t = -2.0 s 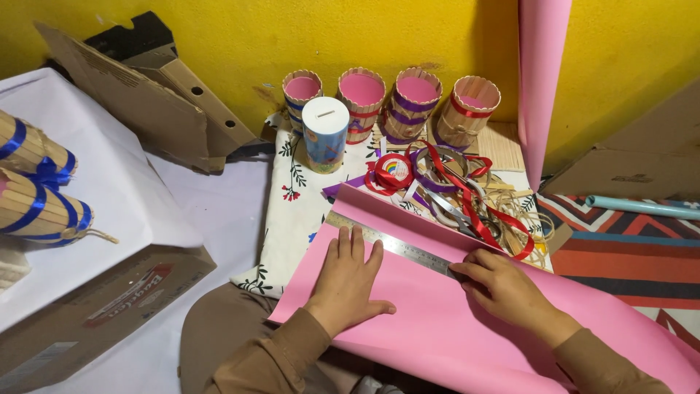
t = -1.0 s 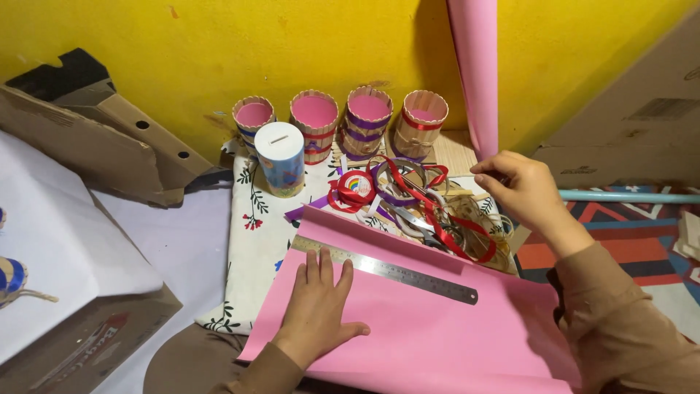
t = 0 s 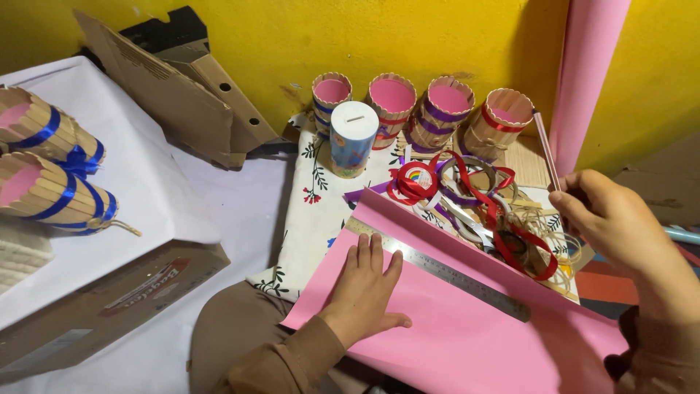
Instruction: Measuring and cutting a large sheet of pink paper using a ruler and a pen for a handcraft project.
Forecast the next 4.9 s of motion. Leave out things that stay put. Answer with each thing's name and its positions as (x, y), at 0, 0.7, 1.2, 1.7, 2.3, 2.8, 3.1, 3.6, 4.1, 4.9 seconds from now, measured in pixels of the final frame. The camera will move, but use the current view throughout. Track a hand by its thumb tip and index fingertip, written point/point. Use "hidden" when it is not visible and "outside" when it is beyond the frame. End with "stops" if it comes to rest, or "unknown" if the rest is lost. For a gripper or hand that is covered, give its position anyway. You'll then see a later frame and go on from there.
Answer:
large pink paper sheet: (459, 328) (442, 318) (445, 320) (445, 320) (445, 321) (444, 320) (443, 320) (444, 321) (448, 323) (454, 319)
slim pen: (550, 162) (478, 316) (478, 316) (478, 317) (476, 321) (476, 321) (477, 321) (477, 320) (485, 311) (453, 214)
right hand: (555, 197)/(563, 207) (466, 297)/(453, 281) (466, 295)/(455, 280) (463, 296)/(454, 280) (461, 299)/(453, 284) (461, 299)/(453, 284) (460, 298)/(453, 284) (459, 297)/(453, 282) (462, 287)/(452, 270) (422, 229)/(416, 226)

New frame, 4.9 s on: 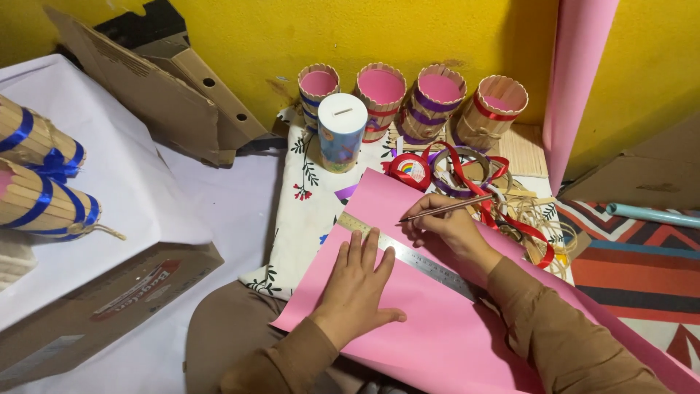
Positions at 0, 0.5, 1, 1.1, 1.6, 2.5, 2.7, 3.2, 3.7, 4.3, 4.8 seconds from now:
slim pen: (445, 209) (443, 200) (439, 206) (437, 207) (420, 205) stops
right hand: (414, 225)/(407, 222) (415, 217)/(411, 229) (409, 223)/(408, 230) (407, 224)/(406, 230) (391, 221)/(388, 227) stops

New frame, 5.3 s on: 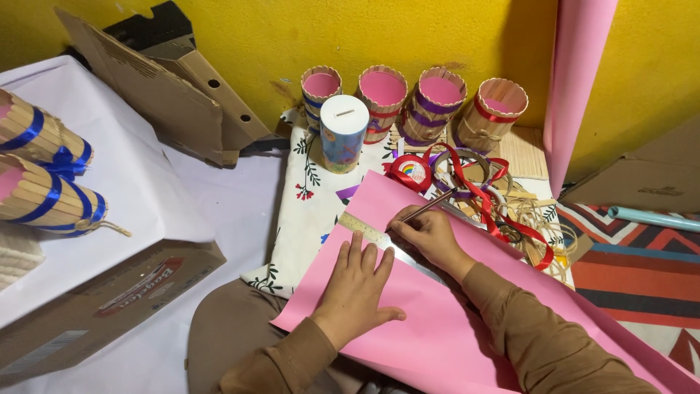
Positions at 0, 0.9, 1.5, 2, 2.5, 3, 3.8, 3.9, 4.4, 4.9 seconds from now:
large pink paper sheet: (448, 316) (448, 316) (448, 316) (449, 316) (449, 315) (455, 324) (455, 329) (456, 329) (466, 315) (456, 299)
steel ruler: (421, 265) (421, 265) (421, 264) (421, 264) (422, 265) (422, 263) (473, 242) (475, 235) (495, 211) (497, 228)
slim pen: (422, 210) (422, 210) (421, 211) (421, 211) (422, 210) (430, 275) (481, 254) (486, 245) (495, 228) (501, 240)
left hand: (408, 317)/(388, 247) (408, 317)/(388, 247) (408, 317)/(388, 247) (408, 317)/(388, 248) (408, 317)/(388, 248) (403, 311)/(390, 250) (397, 310)/(387, 252) (398, 308)/(387, 252) (365, 344)/(366, 358) (339, 320)/(350, 300)
right hand: (393, 224)/(389, 229) (393, 224)/(388, 229) (392, 224)/(388, 229) (393, 224)/(389, 229) (393, 224)/(389, 230) (420, 265)/(422, 254) (466, 254)/(481, 233) (482, 235)/(484, 224) (510, 216)/(508, 206) (502, 212)/(494, 214)

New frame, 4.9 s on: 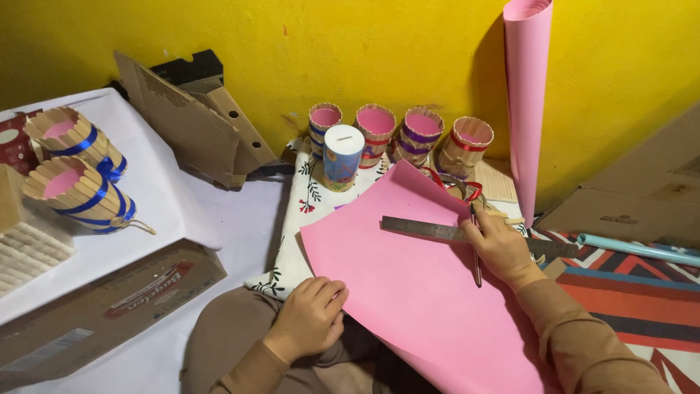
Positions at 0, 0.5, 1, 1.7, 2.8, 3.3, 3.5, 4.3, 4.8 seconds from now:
large pink paper sheet: (437, 290) (428, 284) (430, 278) (419, 280) (404, 277) (412, 279) (418, 283) (417, 277) (409, 275)
steel ruler: (472, 236) (454, 222) (417, 231) (401, 233) (367, 233) (375, 230) (377, 230) (385, 234) (378, 233)
slim pen: (476, 246) (459, 234) (427, 244) (445, 236) (435, 213) (464, 220) (472, 228) (449, 244) (440, 243)
left hand: (336, 312)/(347, 293) (346, 307)/(346, 281) (355, 305)/(361, 259) (350, 310)/(343, 267) (339, 311)/(333, 275) (340, 312)/(334, 274) (340, 311)/(335, 273) (338, 304)/(337, 268) (335, 303)/(330, 269)
right hand: (476, 223)/(469, 224) (448, 216)/(445, 217) (412, 233)/(397, 222) (425, 233)/(416, 220) (410, 218)/(406, 197) (446, 203)/(455, 194) (462, 215)/(471, 209) (450, 221)/(424, 219) (433, 219)/(410, 219)

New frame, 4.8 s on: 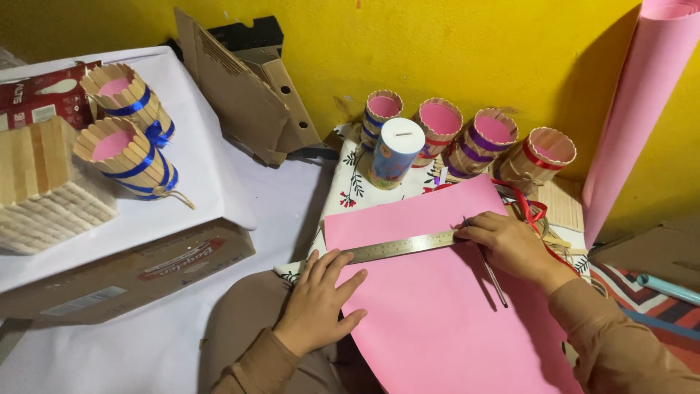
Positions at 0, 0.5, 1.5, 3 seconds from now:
large pink paper sheet: (448, 295) (456, 306) (457, 304) (428, 294)
steel ruler: (420, 243) (429, 242) (427, 243) (398, 241)
slim pen: (487, 265) (576, 281) (548, 259) (472, 269)
left hand: (364, 311)/(364, 274) (366, 307)/(367, 272) (365, 307)/(366, 275) (327, 284)/(329, 255)
right hand: (483, 237)/(457, 232) (564, 270)/(548, 250) (521, 256)/(527, 239) (449, 247)/(445, 248)

